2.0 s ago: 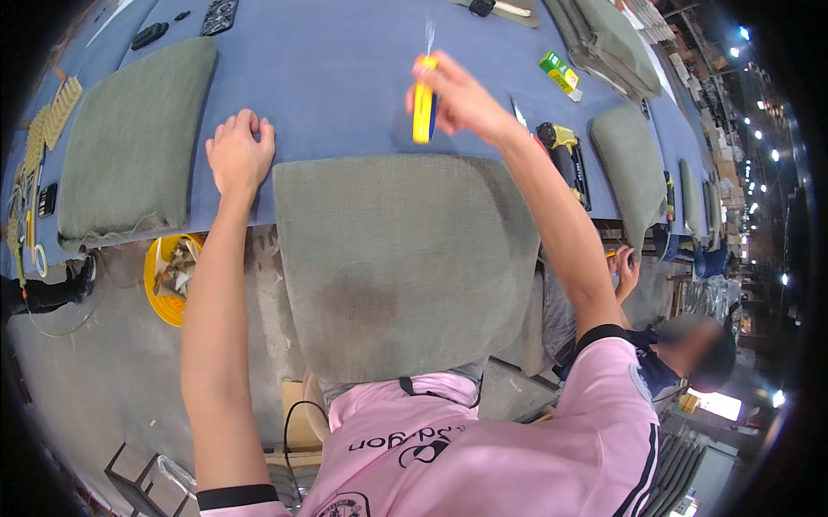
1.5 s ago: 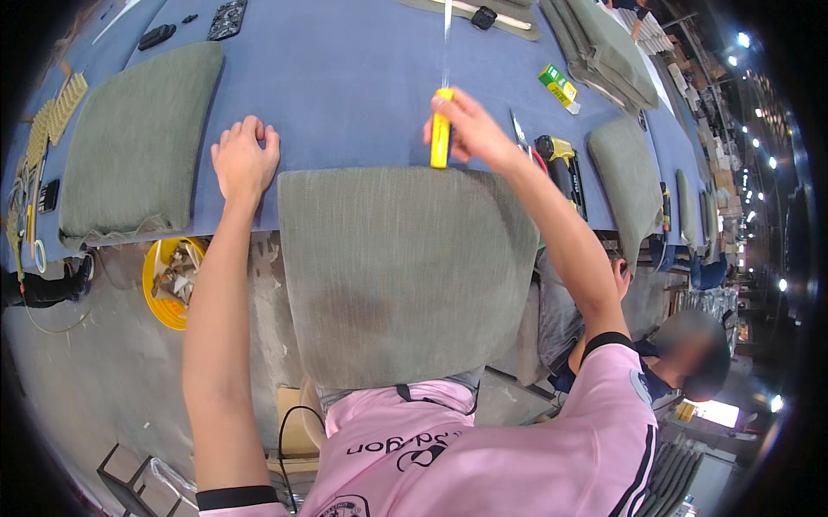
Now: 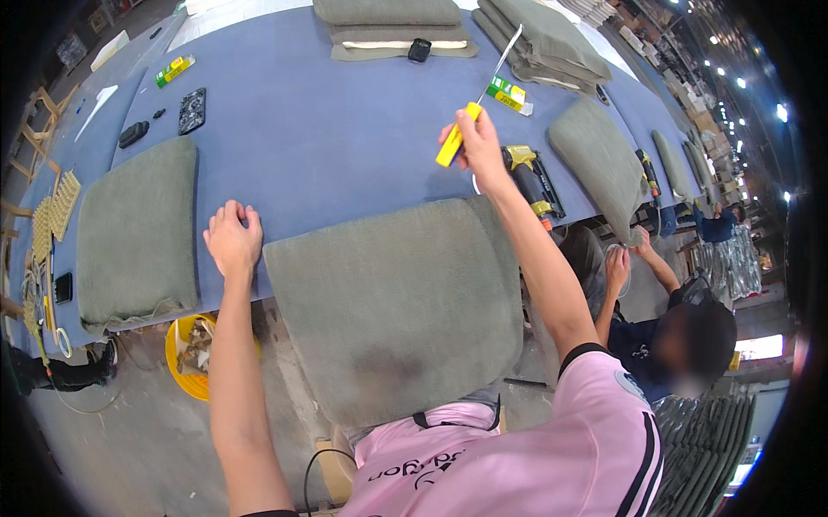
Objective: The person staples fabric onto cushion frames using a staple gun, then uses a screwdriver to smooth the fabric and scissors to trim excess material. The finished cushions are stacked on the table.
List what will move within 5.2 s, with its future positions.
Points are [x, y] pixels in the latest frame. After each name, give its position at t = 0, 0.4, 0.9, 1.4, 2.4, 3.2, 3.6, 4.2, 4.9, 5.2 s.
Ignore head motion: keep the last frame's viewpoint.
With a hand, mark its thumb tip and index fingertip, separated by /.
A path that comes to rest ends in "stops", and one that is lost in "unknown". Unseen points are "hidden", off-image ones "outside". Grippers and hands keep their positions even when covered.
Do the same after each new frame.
yellow-handled screwdriver: [475, 109] [424, 142] [470, 120] [539, 128] [554, 147] [525, 120] [485, 140] [456, 131] stops
gray-green fabric cushion: [395, 308] [395, 308] [395, 308] [395, 308] [395, 308] [395, 308] [395, 308] [395, 308] [388, 274] [123, 93]
left hand: [250, 209]/[242, 217] [249, 210]/[241, 218] [250, 208]/[242, 218] [249, 209]/[240, 217] [246, 209]/[238, 216] [248, 209]/[240, 218] [247, 209]/[239, 218] [253, 208]/[245, 215] [278, 327]/[217, 311] unknown
right hand: [451, 118]/[448, 126] [421, 147]/[420, 156] [450, 132]/[448, 142] [517, 136]/[524, 133] [531, 147]/[533, 148] [503, 136]/[501, 143] [482, 146]/[482, 155] [511, 166]/[523, 158] [522, 234]/[526, 213] [332, 73]/[348, 13]

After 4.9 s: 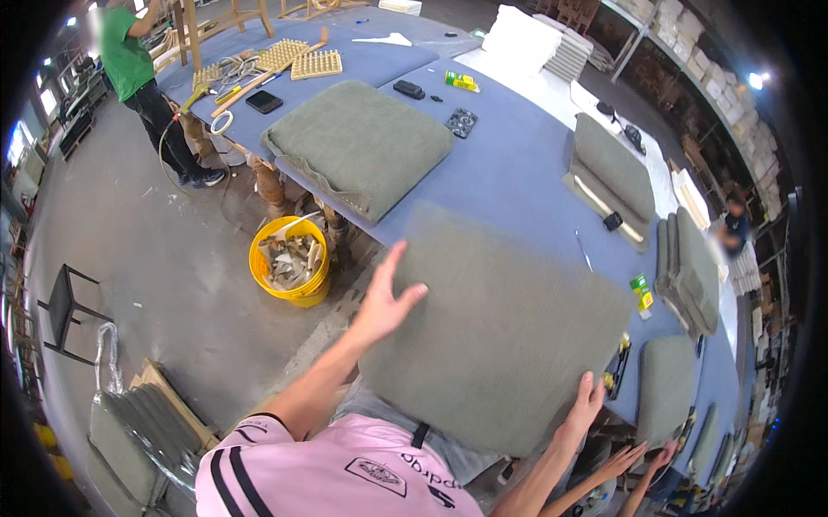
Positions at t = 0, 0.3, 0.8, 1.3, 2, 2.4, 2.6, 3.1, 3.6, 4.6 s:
gray-green fabric cushion: [498, 330] [484, 82] [374, 125] stops
left hand: [419, 286]/[394, 238] [295, 90]/[258, 60] [298, 239]/[290, 219] [383, 206]/[385, 169] [364, 209]/[372, 167] [419, 382]/[436, 368] [454, 342]/[467, 339] [553, 252]/[559, 249] [556, 251]/[562, 249] [593, 203]/[615, 182]
right hand: [589, 375]/[596, 371] [587, 196]/[612, 174] [490, 277]/[500, 260] [539, 293]/[535, 289] [525, 292]/[526, 286] [583, 349]/[584, 346] [599, 353]/[630, 360] [591, 360]/[623, 367] stops

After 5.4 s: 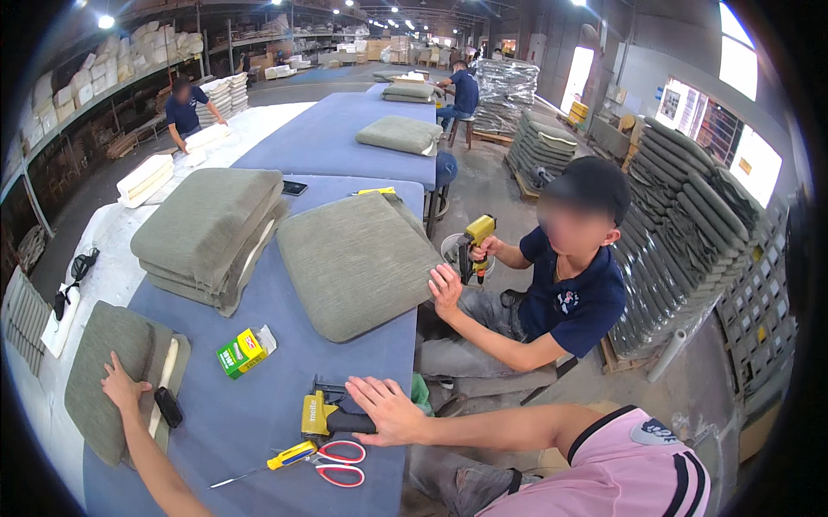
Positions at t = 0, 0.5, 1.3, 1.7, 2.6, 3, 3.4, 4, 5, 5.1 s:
yellow-handled screwdriver: [273, 463] [273, 463] [273, 463] [273, 463] [273, 463] [273, 463] [273, 463] [383, 475] [428, 467] [430, 467]
gray-green fabric cushion: [106, 375] [103, 378] [128, 451] hidden outside hidden outside stops
yellow and black staple gun: [333, 415] [291, 382] [290, 383] [310, 394] stops
left hand: [143, 394]/[106, 353] [136, 393]/[103, 353] [182, 514]/[141, 473] unknown
right hand: [358, 433]/[349, 383] [311, 404]/[313, 355] [315, 401]/[313, 351] [308, 407]/[305, 359] [322, 472]/[283, 449] outside/[209, 488] [236, 467]/[220, 429] [394, 476]/[388, 461] [431, 470]/[432, 463] [432, 471]/[433, 463]

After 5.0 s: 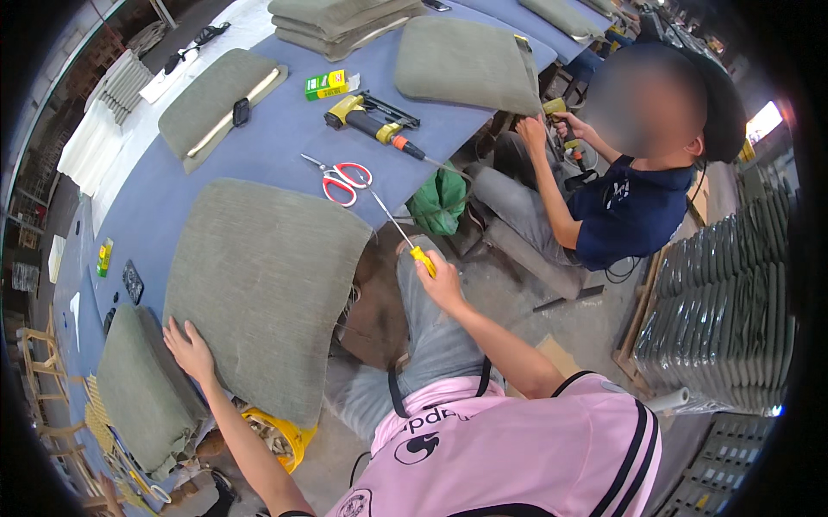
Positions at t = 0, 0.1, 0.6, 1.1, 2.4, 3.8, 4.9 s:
yellow-handled screwdriver: [415, 251] [417, 251] [432, 234] [421, 237] [383, 298] stops
left hand: [187, 323]/[169, 318] [188, 323]/[170, 317] [187, 323]/[171, 318] [193, 321]/[174, 316] [251, 370]/[227, 361] stops
right hand: [416, 261]/[423, 258] [417, 262]/[423, 259] [426, 246]/[426, 246] [423, 246]/[421, 250] [381, 306]/[384, 304] [379, 296]/[382, 295] [381, 299]/[385, 298]

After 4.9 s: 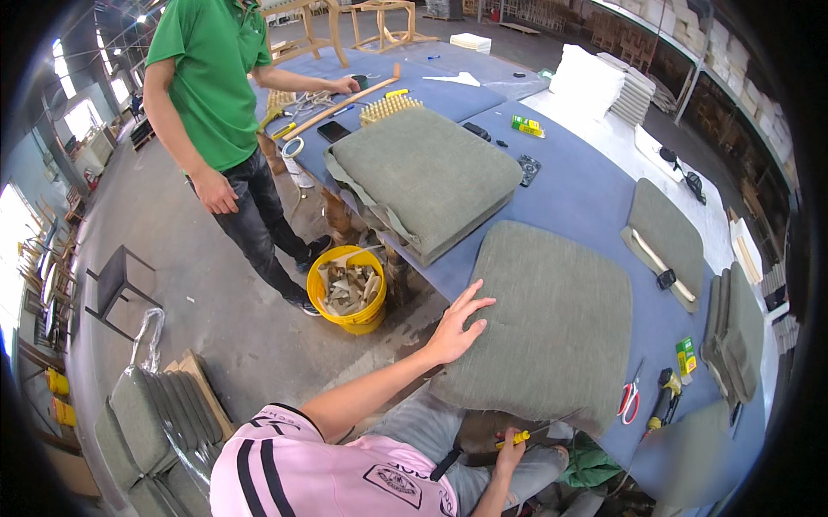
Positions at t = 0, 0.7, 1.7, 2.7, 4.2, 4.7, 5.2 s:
yellow-handled screwdriver: [524, 436] [532, 432] [527, 426] [504, 419] [596, 440] [611, 443] [577, 452]
left hand: [483, 325]/[493, 303] [483, 340]/[499, 321] [478, 346]/[492, 329] [498, 326]/[500, 317] [593, 298]/[601, 291] [583, 350]/[588, 352] [585, 360]/[584, 359]
right hand: [510, 429]/[508, 431] [522, 447]/[547, 424] [522, 439]/[531, 417] [507, 418]/[491, 430] [588, 456]/[606, 434] [607, 465]/[622, 430] [565, 463]/[585, 446]

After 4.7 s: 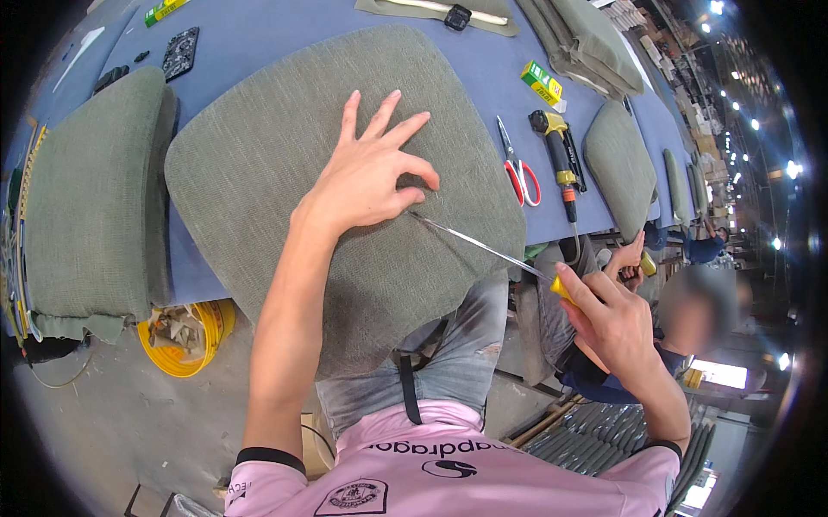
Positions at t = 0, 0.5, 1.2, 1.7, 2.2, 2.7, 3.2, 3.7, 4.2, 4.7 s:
yellow-handled screwdriver: [556, 284] [517, 300] [481, 309] [482, 320] [494, 306] [473, 311] [530, 341] [517, 370] [526, 367] [544, 373]
left hand: [418, 190]/[427, 187] [430, 190]/[427, 190] [375, 87]/[381, 88] [400, 102]/[398, 102] [389, 101]/[405, 102] [412, 157]/[412, 157] [437, 205]/[445, 198] [395, 115]/[408, 101] [423, 103]/[421, 97] [412, 154]/[422, 92]
right hand: [570, 305]/[562, 267] [516, 319]/[521, 288] [481, 326]/[485, 311] [491, 328]/[478, 321] [498, 317]/[498, 318] [479, 316]/[468, 328] [534, 350]/[538, 350] [521, 373]/[510, 378] [529, 372]/[515, 374] [540, 387]/[529, 375]

